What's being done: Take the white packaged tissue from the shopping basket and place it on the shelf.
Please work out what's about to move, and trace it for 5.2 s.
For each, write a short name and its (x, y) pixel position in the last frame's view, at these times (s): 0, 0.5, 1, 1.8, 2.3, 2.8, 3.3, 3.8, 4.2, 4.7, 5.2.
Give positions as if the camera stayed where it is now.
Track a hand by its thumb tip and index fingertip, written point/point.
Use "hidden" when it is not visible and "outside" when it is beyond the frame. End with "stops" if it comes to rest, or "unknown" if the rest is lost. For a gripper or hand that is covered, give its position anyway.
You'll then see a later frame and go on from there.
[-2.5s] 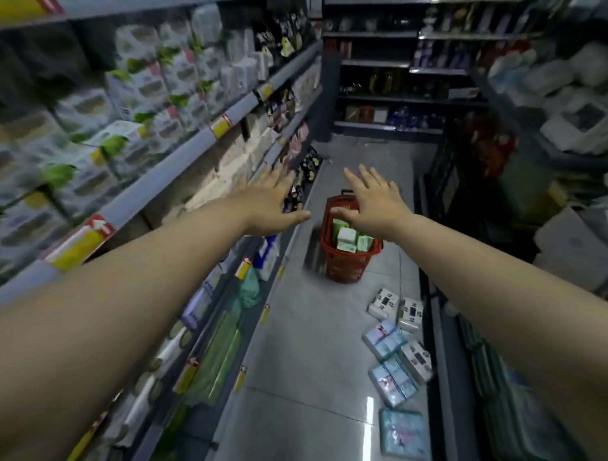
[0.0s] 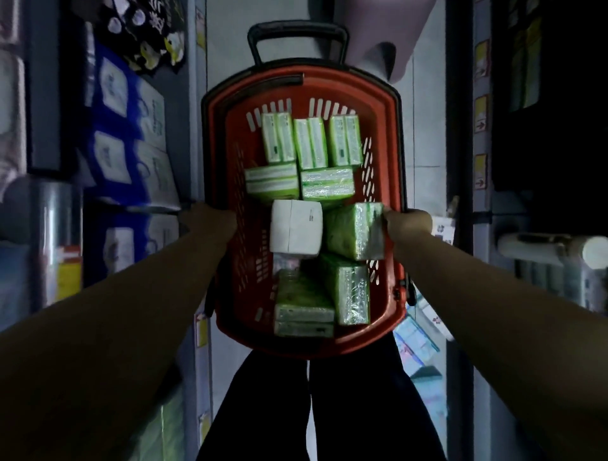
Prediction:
red shopping basket: hidden hidden (318, 386) outside stops
white tissue pack: hidden hidden (310, 369) (308, 357) (328, 404) outside hidden hidden hidden hidden hidden
green tissue pack: hidden hidden (356, 433) (355, 451) stops
green tissue pack: hidden hidden (322, 450) outside stops
green tissue pack: hidden hidden (359, 382) (363, 397) stops

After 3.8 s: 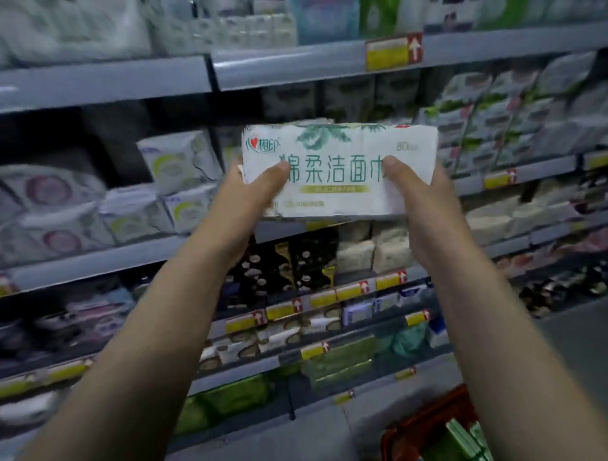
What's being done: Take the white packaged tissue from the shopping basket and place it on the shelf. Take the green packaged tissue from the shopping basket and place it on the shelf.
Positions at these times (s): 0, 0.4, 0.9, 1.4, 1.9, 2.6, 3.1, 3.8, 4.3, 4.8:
white tissue pack: (339, 171) (127, 70) outside (44, 19) (25, 14) stops
left hand: (292, 162)/(282, 154) (35, 57)/(4, 50) outside (1, 31)/outside (11, 35)/outside (346, 319)/(374, 247) (510, 424)/(530, 378) outside outside (447, 441)/(456, 447)
right hand: (385, 155)/(392, 144) (178, 44)/(201, 32) outside (73, 17)/outside (49, 37)/outside (377, 341)/(429, 287) (519, 452)/(564, 426) outside outside outside

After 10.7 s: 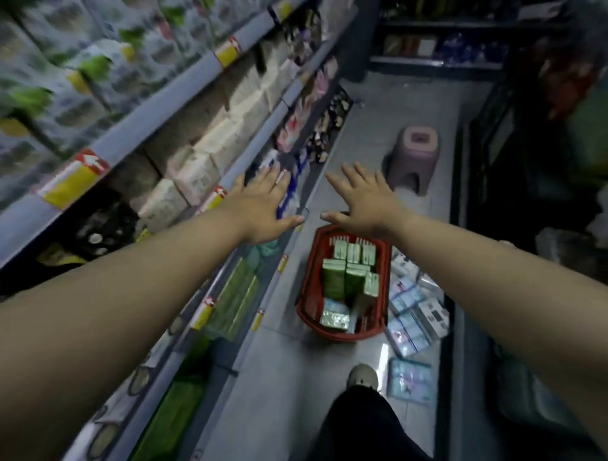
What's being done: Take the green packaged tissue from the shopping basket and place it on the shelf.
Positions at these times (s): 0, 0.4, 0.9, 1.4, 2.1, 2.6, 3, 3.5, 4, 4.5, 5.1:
green tissue pack: (334, 320) (334, 320) (334, 320) (349, 308) (346, 283) (321, 255) (296, 178) (176, 11) hidden hidden hidden
left hand: (302, 214)/(287, 166) (351, 236)/(337, 207) (338, 304)/(324, 286) (340, 302)/(345, 300) (306, 267)/(313, 278) (279, 245)/(279, 251) (236, 185)/(236, 190) (49, 28)/outside unknown
right hand: (320, 211)/(327, 166) (364, 243)/(370, 217) (347, 305)/(355, 290) (350, 295)/(344, 307) (372, 277)/(375, 278) (369, 238)/(350, 251) (340, 156)/(338, 165) (230, 11)/(256, 3) outside unknown

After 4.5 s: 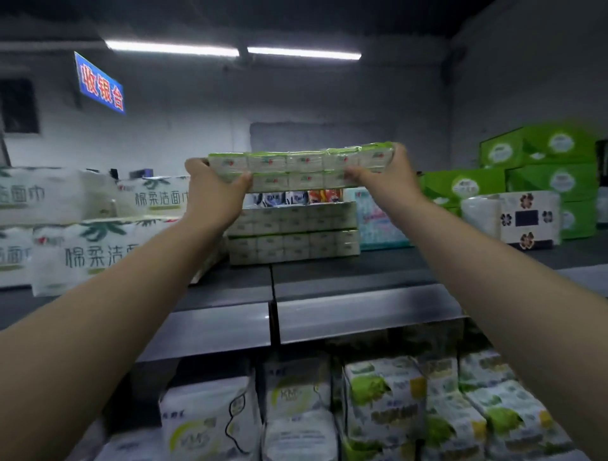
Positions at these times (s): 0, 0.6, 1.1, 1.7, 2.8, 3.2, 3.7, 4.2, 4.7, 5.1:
green tissue pack: (300, 168) (289, 191) stops
left hand: (245, 169)/(217, 163) (244, 210)/(217, 184) (275, 205)/(241, 170) (598, 372)/(507, 278) outside unknown
right hand: (344, 166)/(374, 151) (327, 187)/(355, 176) (327, 183)/(363, 159) (600, 368)/(594, 283) outside unknown

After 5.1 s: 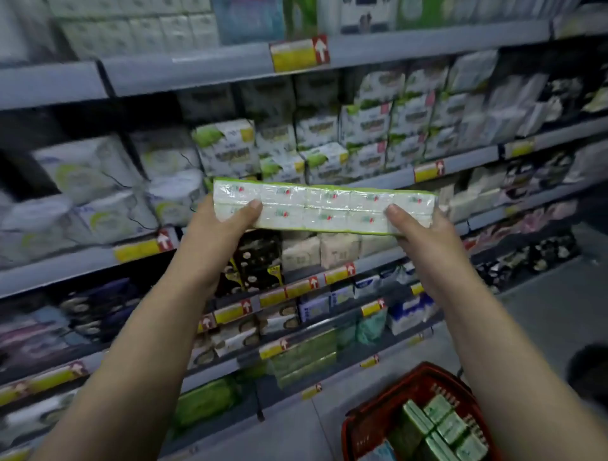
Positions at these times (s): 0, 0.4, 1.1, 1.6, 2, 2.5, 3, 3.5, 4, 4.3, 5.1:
green tissue pack: (323, 207) (185, 54) outside outside outside outside hidden hidden hidden hidden hidden
green tissue pack: (410, 428) (410, 428) (410, 428) (410, 428) (410, 428) (410, 428) (410, 428) (410, 428) (410, 428) (409, 416) (426, 432)
left hand: (258, 196)/(252, 189) (105, 54)/(91, 46) outside outside outside outside (395, 202)/(392, 150) (435, 335)/(442, 300) (409, 411)/(423, 385) (408, 409)/(417, 400) (400, 418)/(389, 406)
right hand: (384, 203)/(390, 198) (285, 50)/(309, 44) outside outside outside outside (414, 211)/(434, 164) (445, 346)/(468, 319) (415, 415)/(434, 400) (410, 424)/(423, 404) (459, 436)/(457, 440)

